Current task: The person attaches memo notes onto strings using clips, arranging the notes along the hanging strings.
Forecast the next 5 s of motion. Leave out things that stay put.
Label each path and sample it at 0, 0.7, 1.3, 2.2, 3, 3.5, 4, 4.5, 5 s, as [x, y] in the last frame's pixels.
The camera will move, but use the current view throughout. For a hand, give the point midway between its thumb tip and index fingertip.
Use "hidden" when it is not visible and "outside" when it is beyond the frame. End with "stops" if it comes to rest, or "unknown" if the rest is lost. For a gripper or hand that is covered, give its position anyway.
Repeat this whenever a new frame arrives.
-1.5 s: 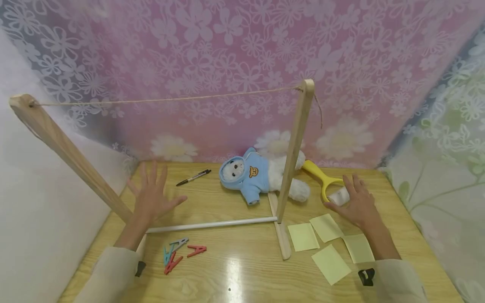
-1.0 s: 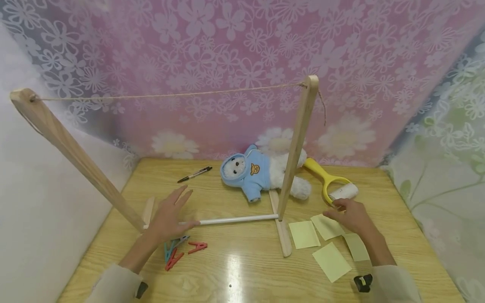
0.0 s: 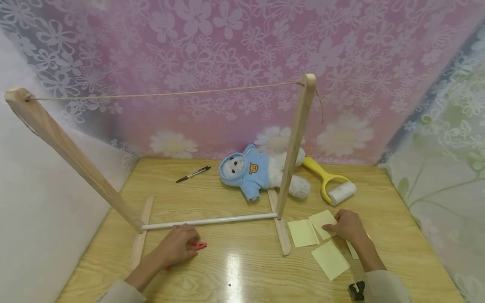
red clothespin: [200, 246] [204, 239] [202, 231] [202, 203] [215, 163] [241, 98] [256, 74] [252, 80] [252, 88]
yellow memo note: [324, 224] [324, 223] [333, 222] [316, 204] [286, 177] [261, 151] [255, 129] [255, 117] [255, 115]
left hand: [205, 247] [209, 239] [211, 233] [212, 205] [223, 165] [252, 105] [268, 66] [263, 67] [264, 77]
right hand: [335, 226] [337, 227] [346, 225] [329, 210] [295, 186] [272, 165] [265, 143] [264, 131] [263, 128]

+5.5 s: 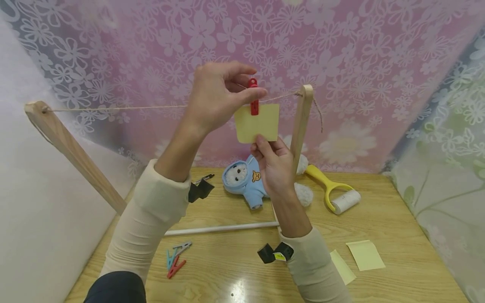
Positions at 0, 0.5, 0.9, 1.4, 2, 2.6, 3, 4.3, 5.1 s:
gray clothespin: [183, 247] [183, 247] [183, 247] [183, 247] [183, 247] [186, 245] [185, 246] [197, 236] [197, 225]
yellow memo note: [307, 242] [307, 242] [307, 242] [307, 242] [307, 242] [307, 242] [306, 241] [312, 235] [308, 231]
left hand: [266, 86] [271, 91] [263, 78] [235, 161] [219, 220] [196, 241] [194, 249] [206, 238] [205, 221]
right hand: [264, 136] [264, 143] [263, 154] [305, 193] [311, 218] [315, 230] [314, 235] [325, 232] [321, 230]

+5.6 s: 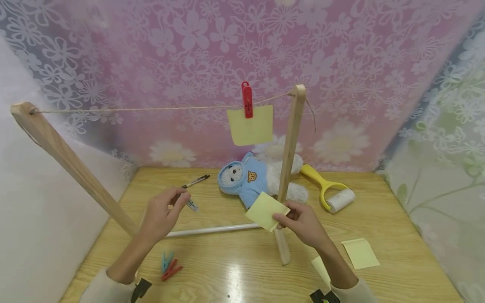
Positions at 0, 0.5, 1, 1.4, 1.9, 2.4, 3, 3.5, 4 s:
gray clothespin: [189, 202] [183, 171] [189, 126] [190, 100] [190, 96] [194, 102] [197, 107] stops
yellow memo note: [267, 211] [239, 189] [217, 167] [208, 151] [205, 142] [205, 137] [205, 134] [206, 137] [203, 138]
left hand: [195, 196] [193, 171] [197, 128] [194, 96] [192, 87] [198, 95] [203, 100] [206, 97] [206, 94]
right hand: [280, 214] [252, 194] [229, 177] [219, 165] [217, 153] [217, 148] [220, 130] [215, 138] [217, 152]

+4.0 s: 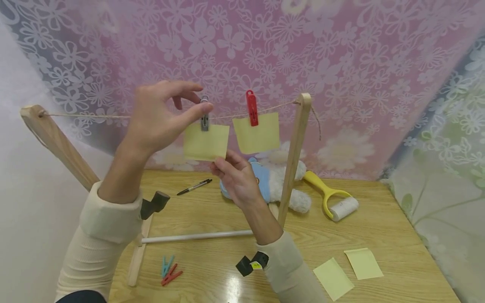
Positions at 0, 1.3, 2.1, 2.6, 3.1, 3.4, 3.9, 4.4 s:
light blue clothespin: [167, 268] [167, 268] [167, 268] [166, 269] [170, 263] [175, 255] [178, 244] [176, 231]
yellow memo note: [364, 263] [364, 263] [364, 263] [361, 262] [360, 262] [362, 261] [353, 247] [335, 236]
left hand: [213, 100] [208, 214] [179, 255] [179, 256] [181, 249] [184, 243] [187, 234] [184, 224]
right hand: [222, 158] [297, 227] [363, 241] [369, 248] [368, 251] [368, 249] [366, 241] [352, 234]

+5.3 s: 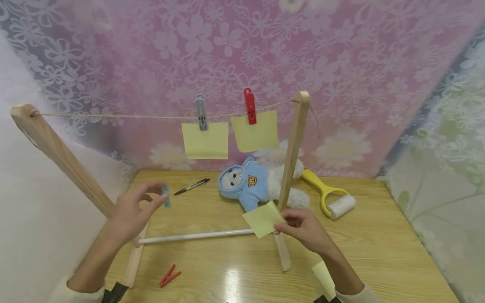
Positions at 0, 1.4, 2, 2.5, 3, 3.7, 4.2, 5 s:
light blue clothespin: [166, 196] [158, 118] [151, 105] [151, 114] stops
yellow memo note: [264, 220] [168, 174] [156, 153] [158, 146] stops
left hand: [172, 190] [158, 109] [148, 92] [151, 104] [158, 106] [157, 104] [146, 98] [164, 191]
right hand: [281, 223] [187, 183] [174, 166] [174, 160] [173, 158] [175, 161] [180, 167] [239, 225]

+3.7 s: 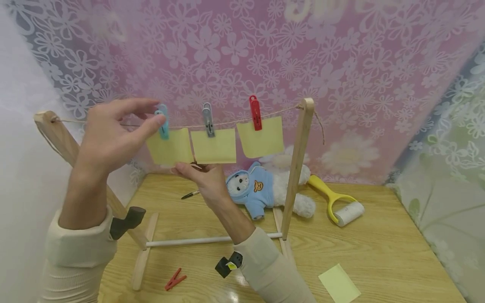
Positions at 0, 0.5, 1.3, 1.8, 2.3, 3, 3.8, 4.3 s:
red clothespin: [175, 280] [175, 280] [175, 280] [175, 280] [175, 280] [182, 272] [179, 256] [178, 239]
yellow memo note: [339, 284] [339, 284] [339, 284] [339, 284] [339, 284] [337, 278] [343, 284] [325, 267]
left hand: [167, 111] [157, 105] [172, 194] [195, 234] [193, 259] [190, 274] [191, 259] [190, 244]
right hand: [183, 165] [188, 171] [244, 229] [301, 248] [326, 259] [342, 270] [343, 268] [335, 258]

